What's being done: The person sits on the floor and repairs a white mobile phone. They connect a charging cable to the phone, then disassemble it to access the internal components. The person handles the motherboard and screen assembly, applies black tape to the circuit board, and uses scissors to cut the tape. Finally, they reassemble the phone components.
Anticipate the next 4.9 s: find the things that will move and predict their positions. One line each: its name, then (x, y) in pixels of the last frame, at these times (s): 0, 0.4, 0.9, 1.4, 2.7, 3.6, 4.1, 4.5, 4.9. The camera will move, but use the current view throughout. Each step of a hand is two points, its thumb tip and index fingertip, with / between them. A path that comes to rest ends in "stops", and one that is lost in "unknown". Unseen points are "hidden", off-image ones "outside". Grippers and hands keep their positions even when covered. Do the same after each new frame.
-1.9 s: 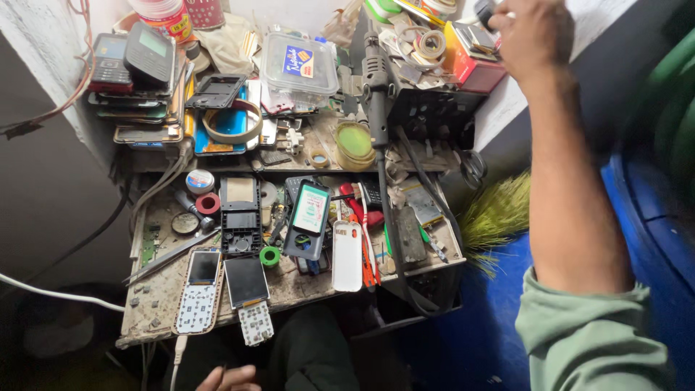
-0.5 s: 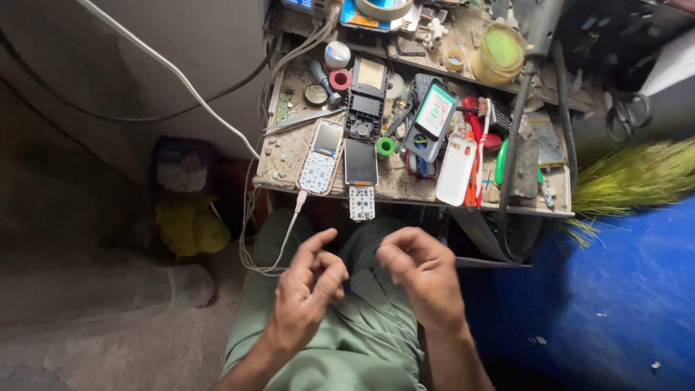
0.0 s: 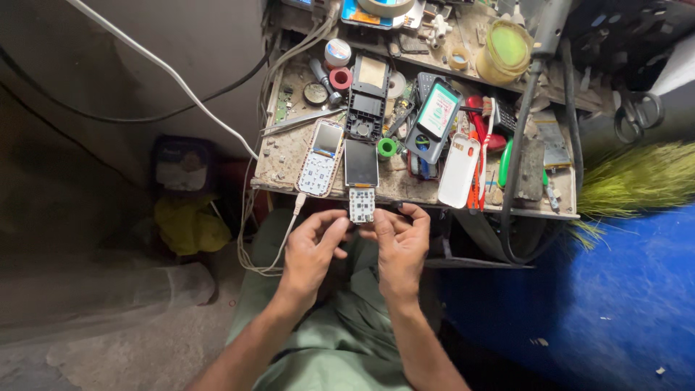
phone circuit board with screen: (362, 180) (363, 189) (371, 227) (371, 243) (362, 241) stops
small piece of black tape: (400, 207) (399, 211) (406, 233) (405, 244) (404, 264) hidden hidden hidden hidden
left hand: (344, 223)/(348, 215) (360, 213)/(365, 215) (363, 253)/(366, 258) (363, 270)/(365, 271) (357, 268)/(362, 270) (360, 266)/(360, 269) (360, 270)/(357, 261) (358, 272)/(355, 261) (357, 268)/(360, 267)
right hand: (379, 215)/(399, 205) (379, 220)/(399, 210) (387, 252)/(411, 232) (384, 264)/(407, 242) (412, 270)/(407, 267) (370, 256)/(364, 252) (361, 257)/(362, 251) (360, 261)/(368, 252) (369, 259)/(365, 246)

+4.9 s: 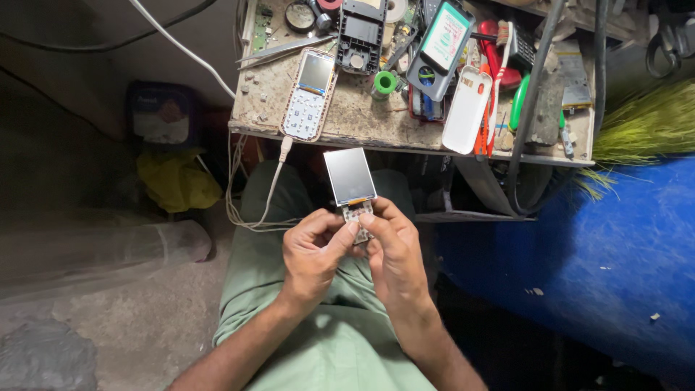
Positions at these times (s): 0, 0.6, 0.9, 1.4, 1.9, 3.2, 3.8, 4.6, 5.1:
phone circuit board with screen: (355, 195) (360, 201) (361, 202) (359, 208) (358, 282) (452, 249) (468, 256) (470, 258) (473, 259)
black phone front cover with beige window: (365, 5) (365, 5) (365, 5) (365, 5) (365, 5) (365, 5) hidden hidden (442, 43)
left hand: (353, 226)/(357, 226) (359, 231)/(357, 231) (359, 235)/(358, 231) (354, 240)/(355, 239) (346, 278)/(344, 276) (361, 42)/(333, 25) (350, 10)/(342, 21) outside/(362, 10) outside/(411, 13)
right hand: (367, 217)/(362, 203) (363, 216)/(359, 210) (370, 213)/(361, 210) (363, 229)/(355, 216) (370, 310)/(371, 274) (487, 245)/(444, 232) (502, 254)/(465, 238) (504, 254)/(470, 237) (508, 255)/(473, 239)

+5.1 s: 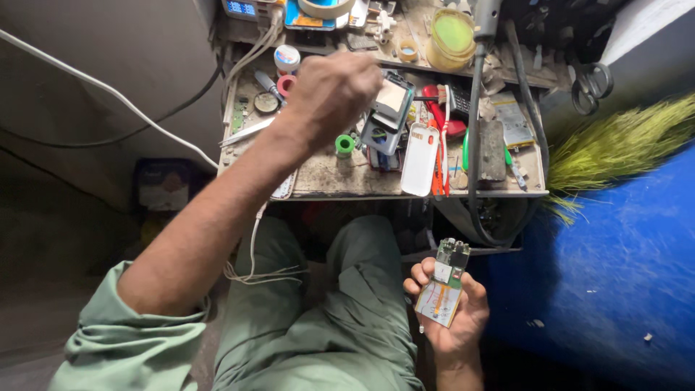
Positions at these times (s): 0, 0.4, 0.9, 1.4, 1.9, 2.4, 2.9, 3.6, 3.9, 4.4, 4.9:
phone circuit board with screen: (444, 282) (447, 283) (445, 283) (414, 288) (378, 299) (377, 298) (363, 305) (328, 295) (329, 296) (327, 301) (333, 308)
black phone rear housing: (331, 110) (333, 107) (317, 50) (331, 250) (341, 306) (308, 302) (318, 299) (317, 294) (318, 295) (324, 299) (330, 308)
left hand: (373, 69)/(362, 81) (321, 104)/(305, 104) (288, 65)/(287, 79) (309, 258)/(311, 230) (328, 307)/(337, 298) (311, 295)/(312, 273) (303, 288)/(316, 252) (296, 294)/(311, 253) (299, 297)/(313, 255) (309, 296)/(316, 263) (308, 294)/(323, 268)
right hand: (473, 275)/(442, 264) (474, 278)/(446, 264) (474, 276)/(443, 263) (436, 280)/(406, 265) (393, 286)/(371, 275) (395, 283)/(366, 284) (366, 300)/(359, 287) (316, 302)/(329, 284) (316, 304)/(329, 286) (313, 310)/(324, 289) (337, 288)/(334, 271)

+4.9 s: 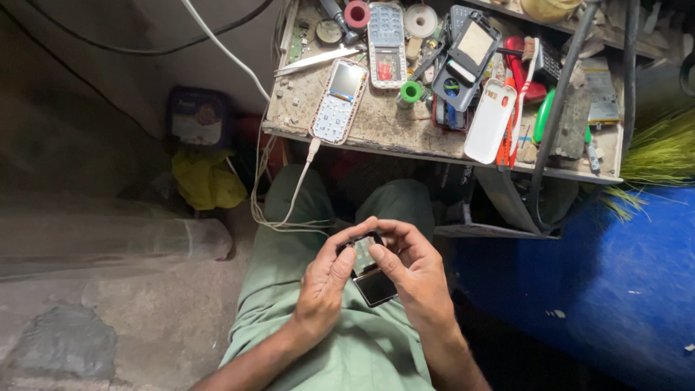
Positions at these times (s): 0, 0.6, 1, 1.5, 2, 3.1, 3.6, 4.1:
black phone rear housing: (369, 268) (362, 274) (363, 276) (361, 273) (363, 275) (363, 253) stops
left hand: (348, 252)/(364, 227) (348, 253)/(356, 246) (351, 257)/(354, 254) (345, 256)/(351, 253) (349, 259)/(352, 259) (351, 256)/(355, 247) (347, 263)/(344, 223) (344, 258)/(345, 230)
right hand: (376, 250)/(374, 232) (375, 253)/(366, 245) (376, 254)/(365, 239) (376, 252)/(368, 232) (378, 249)/(369, 237) (353, 263)/(368, 234) (353, 267)/(364, 232) (351, 267)/(361, 233)

